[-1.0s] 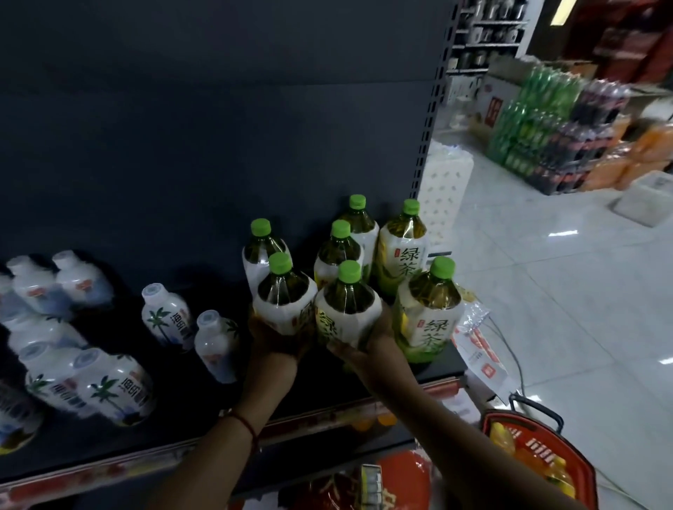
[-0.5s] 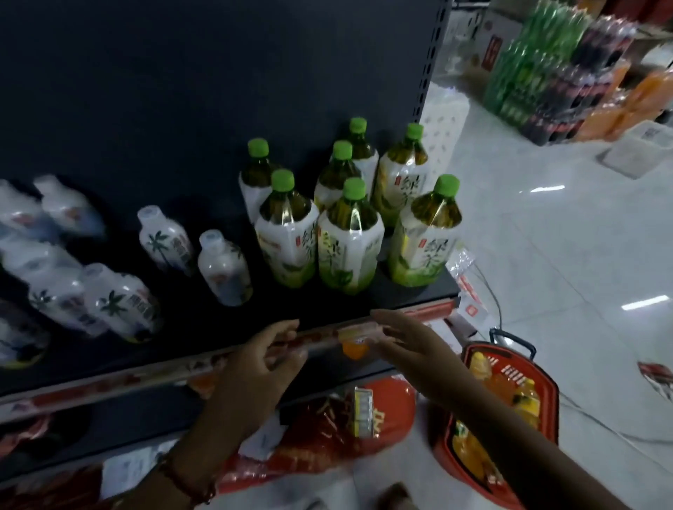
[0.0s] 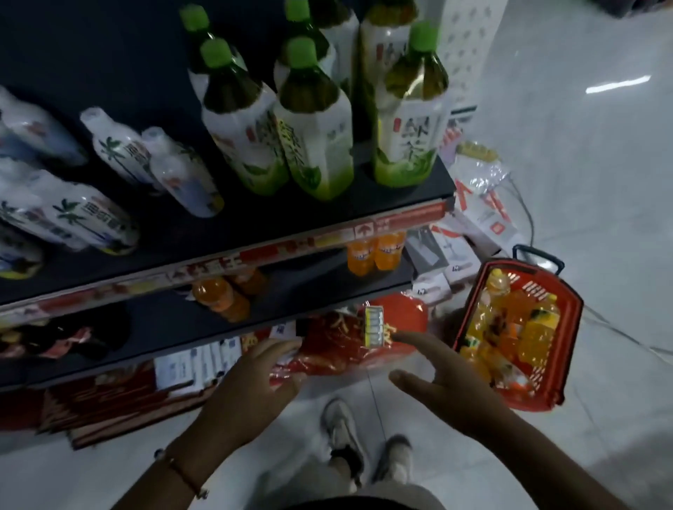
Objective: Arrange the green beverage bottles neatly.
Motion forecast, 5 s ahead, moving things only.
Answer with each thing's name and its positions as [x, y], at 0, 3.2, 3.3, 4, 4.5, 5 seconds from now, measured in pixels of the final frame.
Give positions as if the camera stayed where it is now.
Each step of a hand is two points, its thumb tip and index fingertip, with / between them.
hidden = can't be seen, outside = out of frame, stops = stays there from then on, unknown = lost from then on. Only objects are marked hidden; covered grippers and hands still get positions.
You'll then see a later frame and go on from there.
large green tea bottle: hidden [262, 240] [225, 200] [228, 159] [227, 153] hidden
left hand: [303, 371]/[303, 339] [281, 249]/[252, 197] [246, 225]/[226, 172] [226, 192]/[179, 121] [114, 310]/[98, 278] outside

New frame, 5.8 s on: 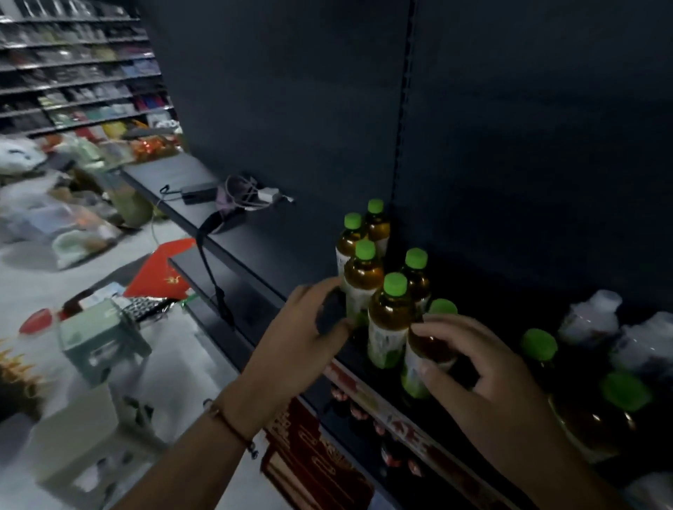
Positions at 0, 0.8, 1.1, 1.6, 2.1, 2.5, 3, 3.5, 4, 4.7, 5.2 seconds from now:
small green tea bottle: [348, 248] [348, 248] [343, 242] [340, 264] [330, 275] [330, 277] stops
small green tea bottle: [362, 286] [355, 272] [333, 260] [353, 282] [346, 288] [353, 294] [359, 299] stops
small green tea bottle: [375, 226] [375, 226] [375, 226] [375, 226] [375, 226] [375, 226] [375, 226] [357, 233] [350, 236] [347, 233] [350, 228]
small green tea bottle: [414, 279] [414, 279] [414, 279] hidden hidden hidden [412, 265] [405, 255] [377, 246] [386, 241] [378, 251]
left hand: [351, 319]/[358, 283] [371, 277]/[379, 241] [334, 242]/[338, 200] [326, 266]/[343, 229] [313, 276]/[334, 238] [311, 272]/[336, 242] [361, 206]/[373, 172] [363, 224]/[372, 217] [351, 231]/[365, 227] [349, 230]/[364, 209] [316, 259]/[341, 226]
right hand: [417, 361]/[406, 335] [373, 299]/[379, 259] [346, 263]/[370, 241] [354, 258]/[368, 249] [340, 266]/[345, 244] [339, 265]/[353, 247] [383, 266]/[411, 255] [403, 244]/[410, 233] [378, 243]/[379, 229] [391, 233]/[393, 218] [375, 240]/[388, 237]

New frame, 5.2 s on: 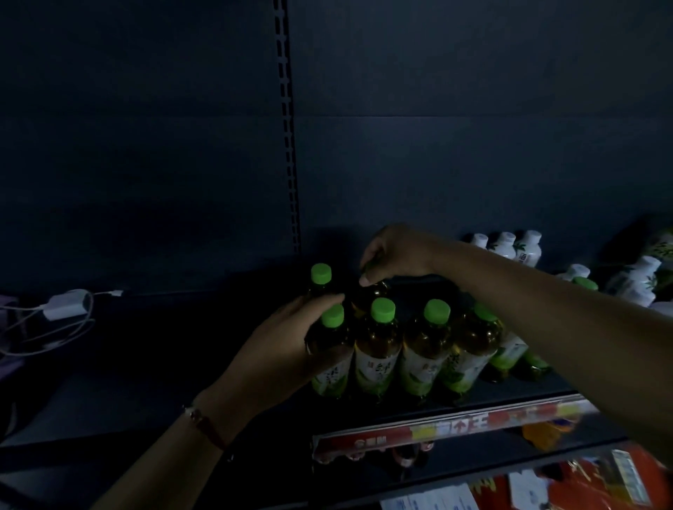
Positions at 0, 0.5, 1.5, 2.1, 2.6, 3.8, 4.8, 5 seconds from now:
small green tea bottle: [330, 352] [331, 351] hidden [325, 331] hidden [333, 346] stops
small green tea bottle: [376, 349] [376, 349] [376, 348] [377, 339] [378, 330] stops
small green tea bottle: [425, 350] [425, 350] [417, 345] [423, 340] [418, 340] stops
small green tea bottle: [470, 352] [470, 352] [470, 352] [470, 345] [424, 286] [402, 291] [404, 278] [404, 278]
left hand: [351, 342]/[345, 288] [349, 359]/[332, 288] [378, 354]/[380, 289] [437, 339]/[422, 288] [371, 345]/[369, 300] [354, 359]/[328, 294] [351, 364]/[319, 298] [349, 365]/[320, 297]
right hand: [362, 282]/[363, 272] [383, 351]/[360, 296] [430, 342]/[408, 293] [468, 317]/[490, 315] [423, 278]/[421, 270] [390, 264]/[396, 228] [415, 347]/[420, 286] [411, 354]/[414, 303]

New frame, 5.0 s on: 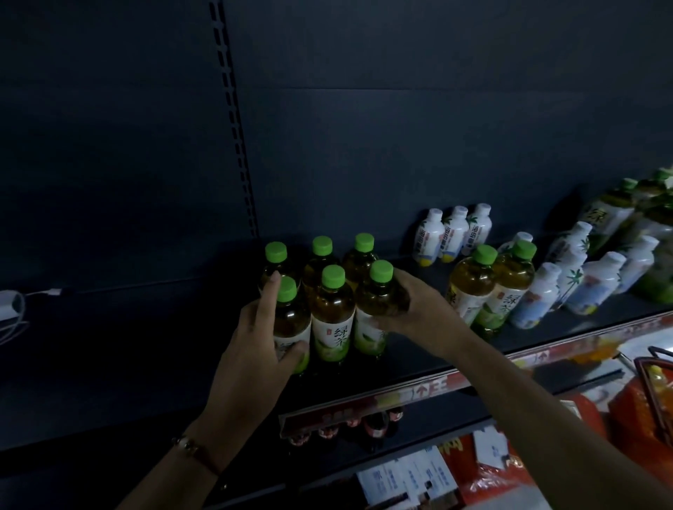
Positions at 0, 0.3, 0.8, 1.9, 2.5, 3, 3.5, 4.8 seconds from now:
small green tea bottle: [373, 310] [375, 311] [389, 298] stops
small green tea bottle: [469, 288] [469, 288] [474, 296] [421, 299] stops
small green tea bottle: [505, 286] [505, 286] [505, 286] [505, 286] [489, 275] [409, 248] [417, 245] [401, 247]
left hand: [308, 340]/[271, 272] [310, 342]/[272, 271] [404, 306]/[394, 250] [419, 305]/[411, 249] [416, 306]/[417, 253] [412, 308]/[417, 258] [390, 321]/[389, 256] [424, 301]/[416, 256]
right hand: [369, 324]/[370, 274] [369, 322]/[370, 271] [473, 269]/[479, 249] [463, 253]/[451, 224] [465, 255]/[459, 244] [400, 251]/[394, 241] [430, 310]/[423, 262] [394, 247]/[388, 244]

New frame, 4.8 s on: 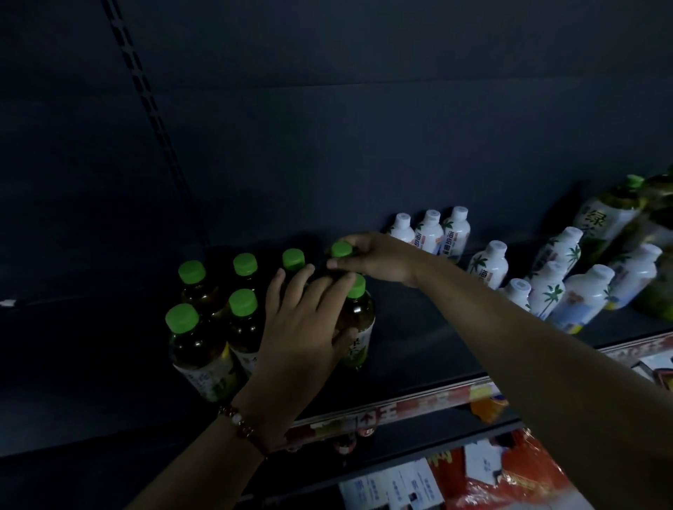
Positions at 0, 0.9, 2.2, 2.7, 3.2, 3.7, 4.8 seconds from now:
white coconut drink bottle: [514, 295] [518, 313] [428, 333] [428, 326] [425, 328] [426, 326] [418, 255]
white coconut drink bottle: [487, 265] [487, 265] [491, 279] [481, 279] [420, 269] [423, 259] [449, 257]
left hand: [353, 327]/[345, 277] [494, 334]/[475, 293] [436, 355]/[402, 306] [439, 349]/[403, 303] [436, 348]/[402, 306] [439, 345]/[404, 309] [430, 305]/[430, 257]
right hand: [327, 264]/[326, 259] [514, 305]/[505, 283] [475, 264]/[475, 256] [485, 270]/[473, 257] [426, 254]/[412, 249] [421, 244]/[416, 229] [454, 238]/[455, 239]

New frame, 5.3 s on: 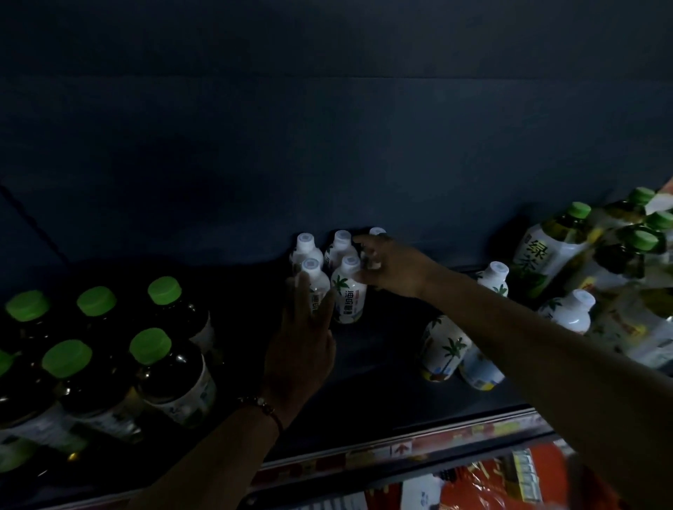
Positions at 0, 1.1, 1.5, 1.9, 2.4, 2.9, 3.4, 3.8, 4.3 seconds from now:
white coconut drink bottle: [444, 349] [396, 288] [390, 284] [392, 278] stops
white coconut drink bottle: [482, 370] [482, 370] [482, 370] [520, 347] [474, 339] [363, 336] [341, 328] [326, 327] [321, 322]
white coconut drink bottle: [491, 281] [491, 281] [491, 281] [491, 281] [491, 281] [476, 299] [402, 324] [365, 327] [356, 323]
left hand: [324, 340]/[327, 292] [349, 328]/[357, 278] [355, 326]/[358, 273] [415, 347]/[408, 313] [456, 373]/[435, 319] [354, 357]/[342, 318] [353, 349]/[331, 309] [335, 342]/[312, 299] [330, 338]/[308, 295]
right hand: [353, 273]/[350, 256] [406, 274]/[385, 273] [390, 272]/[375, 264] [488, 331]/[485, 313] [434, 309]/[448, 327] [476, 281]/[480, 265] [404, 311]/[396, 294] [366, 317]/[348, 295] [358, 310]/[351, 289]

